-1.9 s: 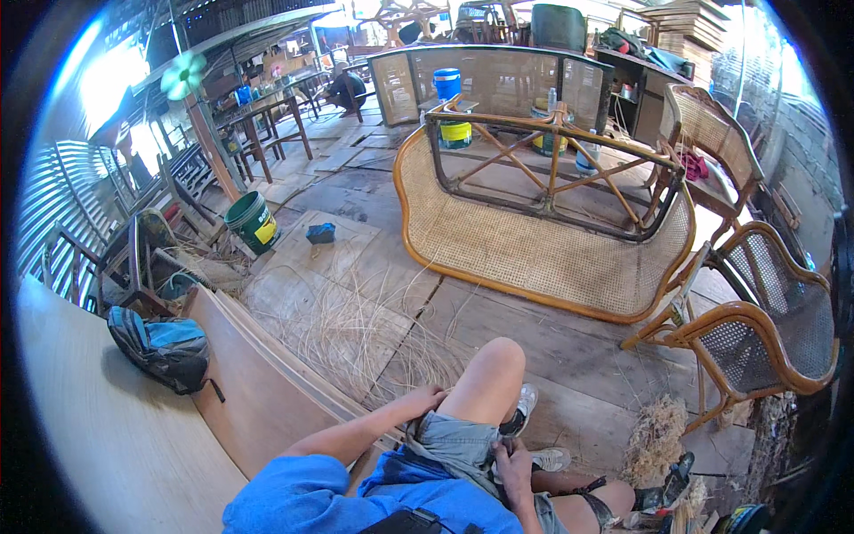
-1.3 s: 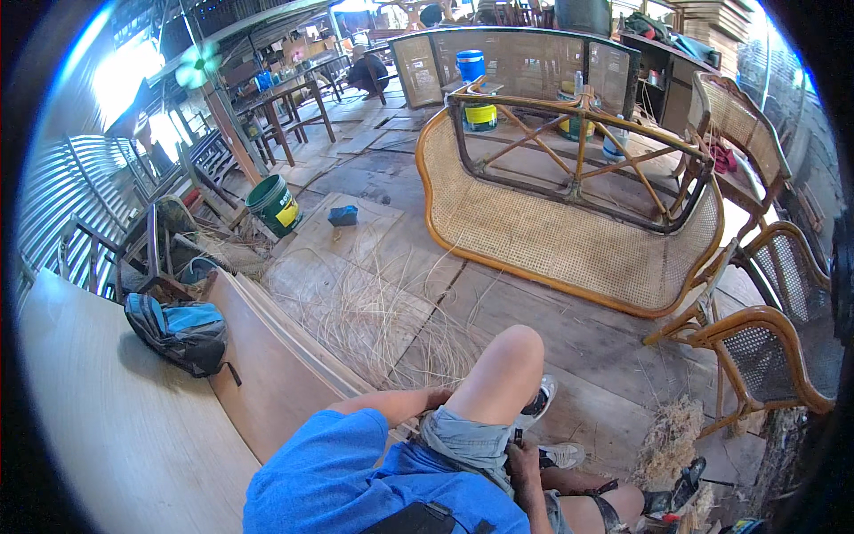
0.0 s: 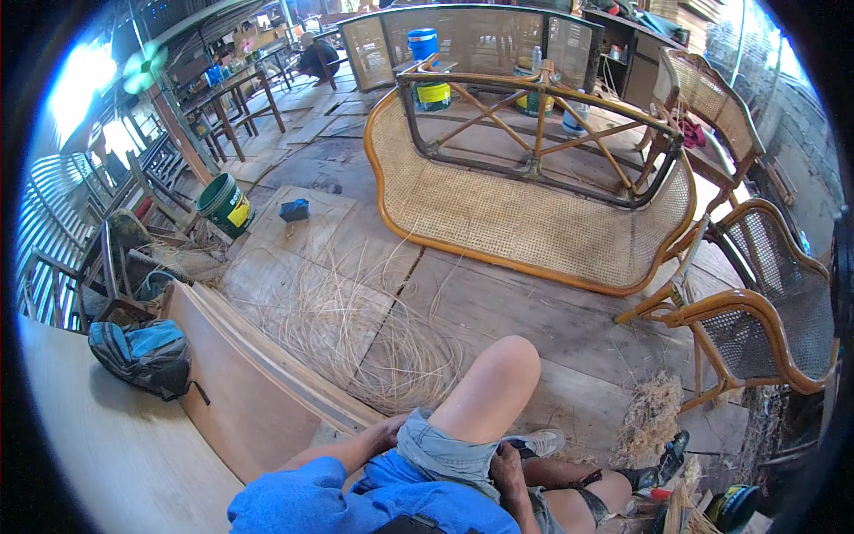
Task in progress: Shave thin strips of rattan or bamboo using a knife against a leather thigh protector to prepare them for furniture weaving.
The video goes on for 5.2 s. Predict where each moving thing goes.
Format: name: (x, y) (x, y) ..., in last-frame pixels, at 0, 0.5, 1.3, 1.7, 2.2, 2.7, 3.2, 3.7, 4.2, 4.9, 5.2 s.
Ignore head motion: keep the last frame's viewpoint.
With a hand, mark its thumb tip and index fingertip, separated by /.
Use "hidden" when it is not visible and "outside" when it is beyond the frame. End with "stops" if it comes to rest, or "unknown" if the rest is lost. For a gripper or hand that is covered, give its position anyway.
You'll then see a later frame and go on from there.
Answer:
knife with dark wrapped handle: (502, 450) (503, 444) (550, 446) (533, 462) (651, 529) (642, 521) (629, 511) (613, 495) (614, 485) (641, 511) (647, 520)
long thin rattan strip: hidden hidden hidden hidden hidden hidden hidden (647, 462) (633, 461) (619, 454) (603, 428)
left hand: (431, 410)/(445, 418) (447, 407)/(455, 408) (452, 362)/(455, 375) (405, 392)/(409, 399) (487, 332)/(483, 322) (463, 317)/(469, 326) (470, 315)/(473, 319) (615, 436)/(615, 453) (610, 458)/(608, 453) (542, 384)/(534, 382) (493, 298)/(484, 294)
right hand: (491, 447)/(494, 446) (492, 448)/(494, 446) (539, 446)/(538, 444) (545, 442)/(542, 446) (680, 512)/(675, 513) outside (690, 533)/outside (626, 476)/(619, 474) (627, 464)/(622, 461) (677, 497)/(676, 497) (676, 506)/(674, 508)

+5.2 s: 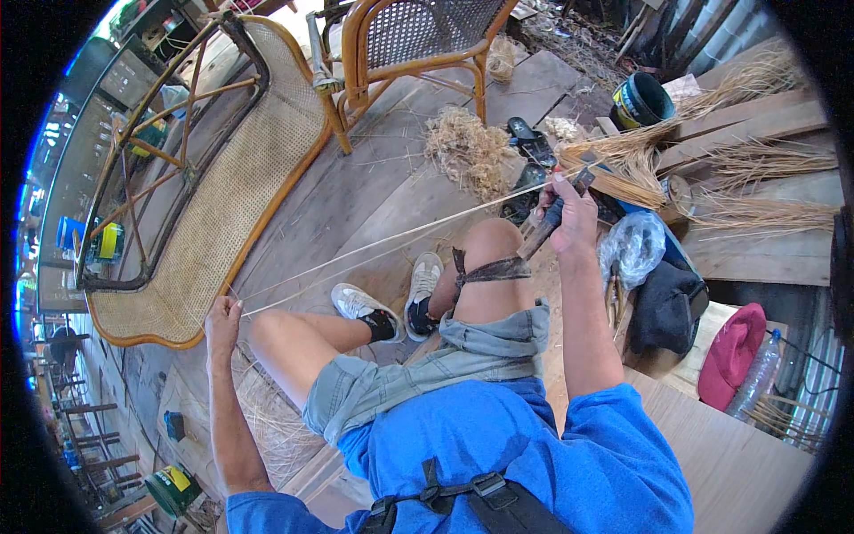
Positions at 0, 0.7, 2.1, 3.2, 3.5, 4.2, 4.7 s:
knife with dark wrapped handle: (554, 216) (542, 226) (563, 226) (514, 260) (471, 284) (470, 273) (474, 272)
long thin rattan strip: (394, 240) (384, 254) (418, 246) (456, 289) (456, 278) (426, 328) (450, 294)
left hand: (238, 303)/(232, 310) (232, 322)/(227, 329) (256, 312)/(248, 315) (447, 300)/(448, 306) (448, 294)/(448, 299) (312, 424)/(311, 420) (439, 316)/(426, 330)
right hand: (557, 177)/(559, 178) (546, 182)/(549, 185) (571, 191)/(571, 195) (511, 264)/(513, 257) (474, 285)/(487, 283) (477, 280)/(491, 277) (478, 281)/(489, 276)

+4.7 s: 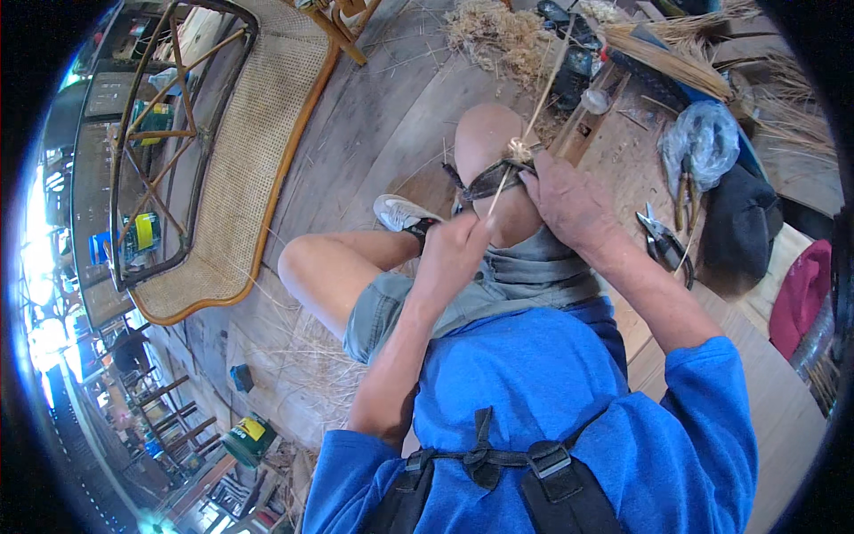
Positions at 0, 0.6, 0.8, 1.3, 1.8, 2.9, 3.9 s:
knife with dark wrapped handle: (524, 167) (604, 153) (627, 167) (576, 173) (552, 160) (525, 174) (532, 237)
long thin rattan strip: (498, 195) (476, 281) (478, 194) (517, 162) (516, 194) (527, 140) (495, 167)
left hand: (488, 223)/(475, 240) (386, 402)/(390, 414) (480, 258)/(482, 278) (505, 195)/(495, 207) (476, 269)/(463, 281) (506, 185)/(488, 205) (473, 239)/(469, 239)
right hand: (530, 177)/(543, 171) (579, 151)/(584, 154) (620, 134)/(614, 153) (569, 177)/(580, 182) (554, 163)/(571, 171) (529, 185)/(544, 180) (513, 232)/(511, 227)

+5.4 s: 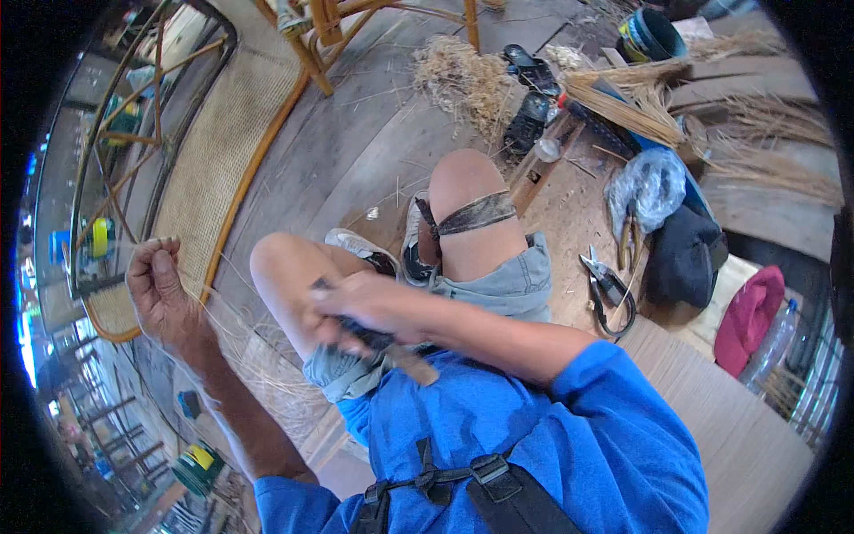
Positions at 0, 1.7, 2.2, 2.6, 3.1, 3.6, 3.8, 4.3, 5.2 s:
knife with dark wrapped handle: (370, 335) (671, 91) (536, 182) (497, 193) (450, 173) (460, 179) (481, 123) (498, 170) (422, 183)
long thin rattan strip: (220, 296) (538, 310) (355, 267) (387, 274) (322, 175) (418, 191) (416, 178) (386, 185) (382, 190)
left hand: (167, 253)/(167, 241) (278, 359)/(281, 355) (265, 330)/(258, 315) (366, 315)/(354, 303) (302, 210)/(317, 222) (394, 262)/(403, 276) (368, 289)/(375, 297) (386, 230)/(390, 242) (378, 235)/(382, 252)
right hand: (317, 288)/(320, 314) (650, 44)/(651, 63) (516, 148)/(511, 149) (474, 159)/(471, 160) (431, 161)/(434, 160) (438, 119)/(449, 126) (456, 78)/(471, 87) (477, 142)/(473, 131) (416, 189)/(432, 177)

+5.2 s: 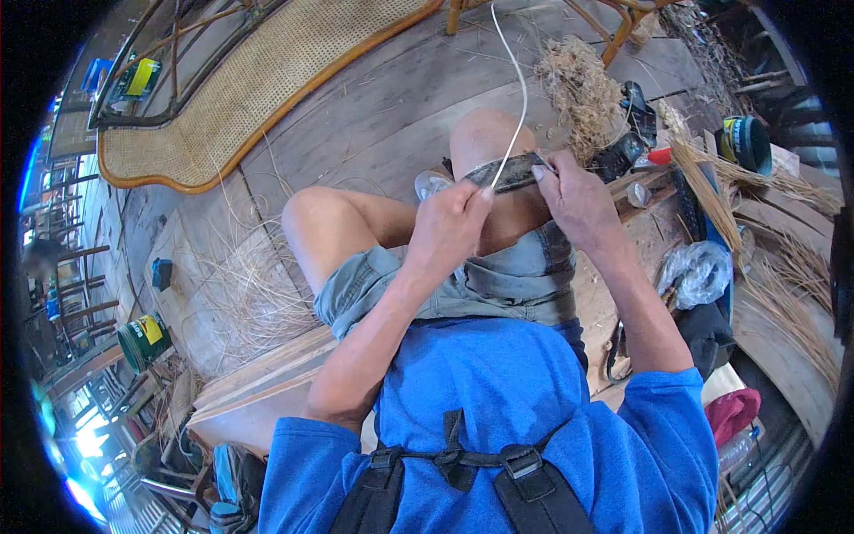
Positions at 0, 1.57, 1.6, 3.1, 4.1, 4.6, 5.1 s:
knife with dark wrapped handle: (546, 167) (523, 299) (514, 297) (506, 300) (515, 280) (578, 186) (523, 181)
long thin rattan strip: (508, 152) (492, 212) (488, 216) (450, 275) (489, 197) (519, 182) (487, 203)
left hand: (485, 193)/(474, 210) (441, 288)/(443, 292) (443, 286)/(446, 290) (365, 391)/(367, 390) (463, 230)/(463, 238) (504, 205)/(488, 217) (410, 301)/(397, 314)
right hand: (542, 170)/(555, 167) (483, 256)/(477, 243) (468, 278)/(462, 263) (471, 263)/(460, 261) (502, 290)/(497, 262) (572, 191)/(578, 196) (525, 195)/(541, 199)

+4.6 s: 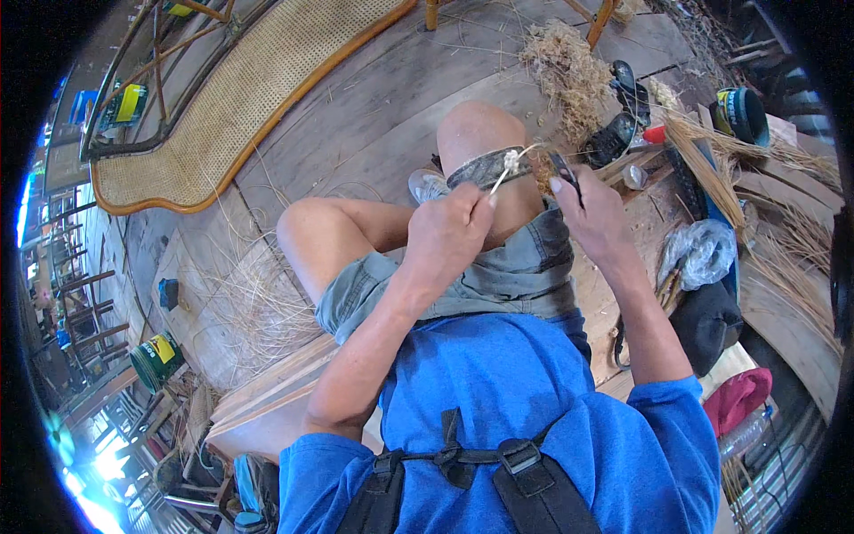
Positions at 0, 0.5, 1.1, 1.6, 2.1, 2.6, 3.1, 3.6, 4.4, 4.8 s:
knife with dark wrapped handle: (564, 175) (508, 176) (536, 157) (496, 176) (506, 175) (502, 170) (517, 169) (492, 170) (506, 170) (502, 171)
long thin rattan strip: (503, 178) (473, 201) (502, 160) (452, 221) (503, 154) (449, 225) (511, 146) (444, 215) (453, 218) (433, 229)
left hand: (490, 202)/(475, 215) (405, 305)/(394, 319) (488, 179)/(478, 190) (362, 384)/(360, 399) (479, 186)/(464, 200) (349, 402)/(345, 421) (488, 177)/(475, 198) (350, 385)/(344, 388) (357, 354)/(346, 374) (301, 357)/(293, 355)
right hand: (558, 181)/(565, 185) (510, 190)/(528, 192) (538, 164)/(550, 170) (499, 182)/(522, 180) (505, 185)/(528, 184) (500, 178)/(524, 170) (517, 179)/(538, 180) (489, 181)/(513, 175) (507, 177)/(528, 176) (501, 181)/(523, 179)

